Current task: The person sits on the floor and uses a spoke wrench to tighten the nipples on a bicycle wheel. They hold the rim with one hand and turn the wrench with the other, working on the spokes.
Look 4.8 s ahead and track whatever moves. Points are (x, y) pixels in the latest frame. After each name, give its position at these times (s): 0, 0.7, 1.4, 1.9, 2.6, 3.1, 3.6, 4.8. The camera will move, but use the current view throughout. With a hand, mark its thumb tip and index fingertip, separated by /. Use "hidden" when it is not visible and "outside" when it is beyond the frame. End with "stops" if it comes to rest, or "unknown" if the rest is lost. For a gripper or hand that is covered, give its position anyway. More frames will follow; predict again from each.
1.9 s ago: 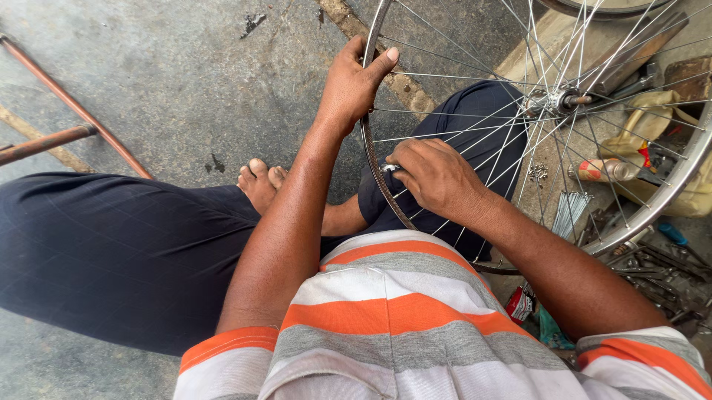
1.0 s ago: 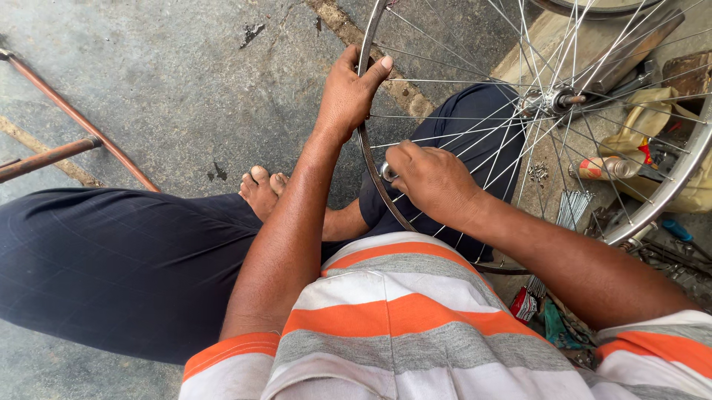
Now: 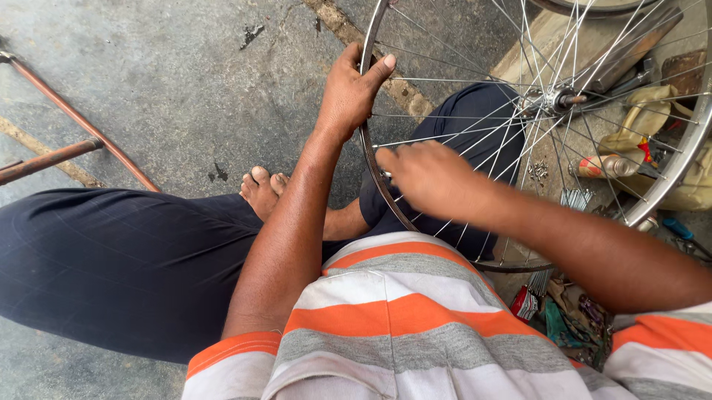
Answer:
right hand: (391, 178)/(387, 160) (392, 189)/(383, 164) (395, 185)/(395, 165) (394, 174)/(397, 168) (396, 184)/(393, 162) (396, 182)/(396, 164) (397, 173)/(402, 170) (389, 171)/(396, 171)

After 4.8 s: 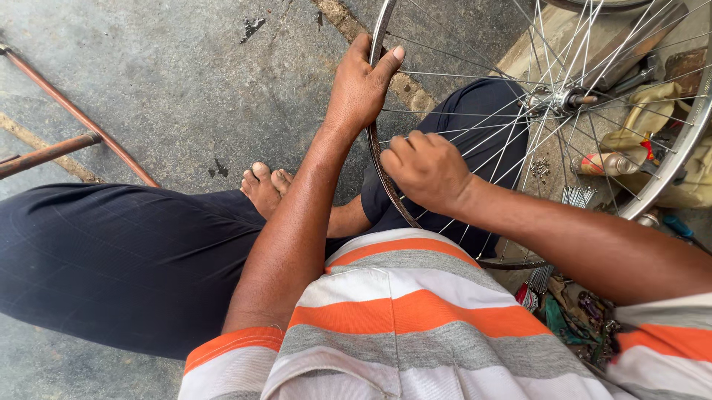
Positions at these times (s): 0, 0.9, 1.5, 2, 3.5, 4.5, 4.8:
right hand: (393, 165)/(400, 165) (398, 162)/(398, 155) (409, 182)/(400, 161) (405, 172)/(401, 165) (403, 167)/(403, 158) (401, 175)/(402, 157) (401, 167)/(401, 161)

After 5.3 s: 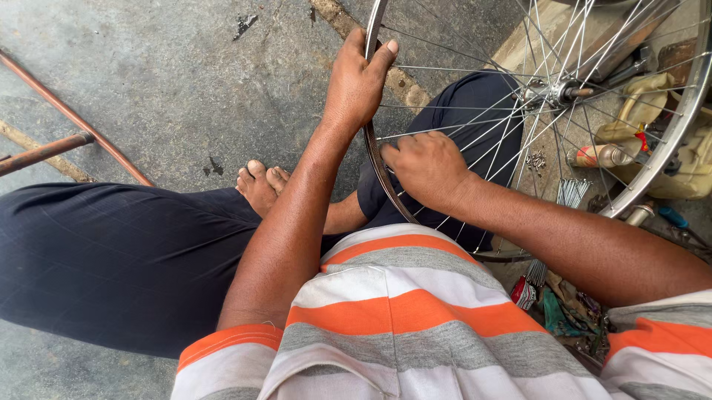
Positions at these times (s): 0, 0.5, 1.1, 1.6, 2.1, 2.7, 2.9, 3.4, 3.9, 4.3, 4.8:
small round metal spoke wrench: (390, 169) (392, 168) (393, 167) (394, 168) (397, 163) (394, 168) (398, 174) (408, 190) (424, 161) (397, 170) (395, 174)
right hand: (399, 168)/(398, 160) (398, 161)/(397, 153) (405, 160)/(401, 145) (403, 182)/(399, 162) (401, 180)/(402, 164) (403, 183)/(399, 168) (395, 162)/(398, 157) (415, 197)/(412, 191) (424, 173)/(424, 162) (400, 174)/(397, 160) (401, 166)/(402, 161)

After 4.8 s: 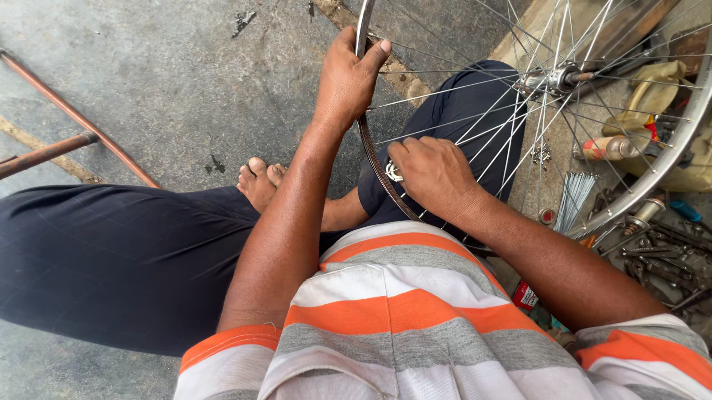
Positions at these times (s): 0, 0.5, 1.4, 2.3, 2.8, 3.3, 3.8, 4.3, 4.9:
left hand: (386, 46)/(369, 56) (384, 46)/(371, 53) (385, 49)/(369, 57) (385, 48)/(370, 57) (389, 47)/(371, 58) (387, 44)/(367, 81) (386, 51)/(371, 65) (386, 49)/(368, 70) (391, 49)/(370, 63)
right hand: (401, 163)/(401, 158) (399, 164)/(394, 145) (399, 187)/(392, 161) (401, 167)/(399, 159) (397, 182)/(393, 158) (417, 151)/(411, 137) (403, 194)/(398, 167) (402, 194)/(404, 178) (405, 201)/(401, 173)

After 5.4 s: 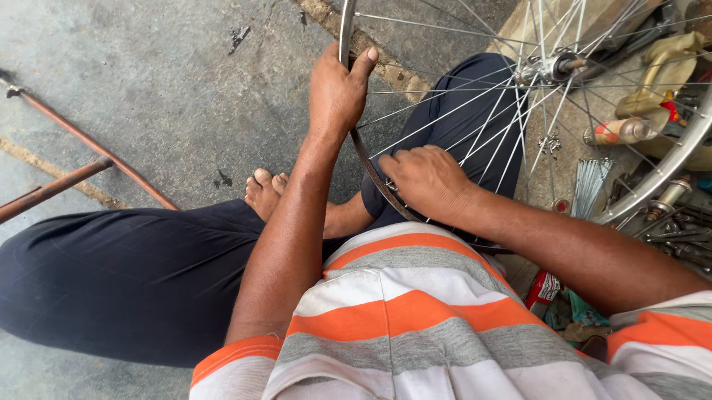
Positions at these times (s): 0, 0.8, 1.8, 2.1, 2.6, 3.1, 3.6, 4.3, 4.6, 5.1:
right hand: (397, 177)/(394, 165) (392, 187)/(389, 170) (399, 187)/(399, 163) (398, 196)/(384, 166) (400, 191)/(396, 174) (395, 197)/(380, 166) (398, 191)/(398, 179) (392, 178)/(394, 178) (400, 198)/(397, 178) (399, 192)/(391, 171)

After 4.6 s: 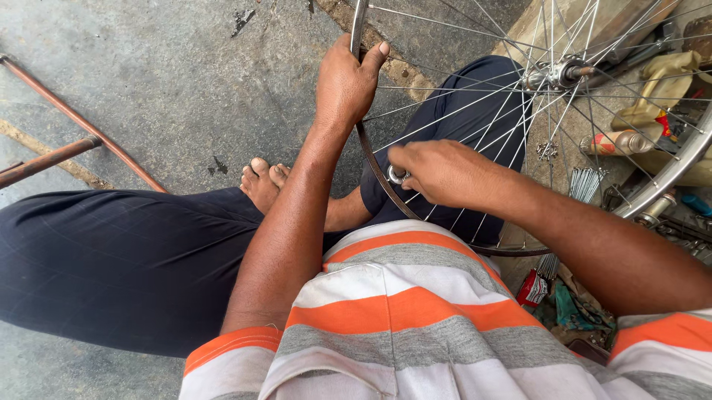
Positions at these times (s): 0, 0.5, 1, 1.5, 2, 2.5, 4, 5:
right hand: (406, 193)/(404, 172) (405, 187)/(398, 165) (406, 185)/(408, 160) (406, 180)/(403, 158) (406, 182)/(407, 153) (403, 182)/(399, 159) (406, 189)/(413, 173) (405, 183)/(408, 170)

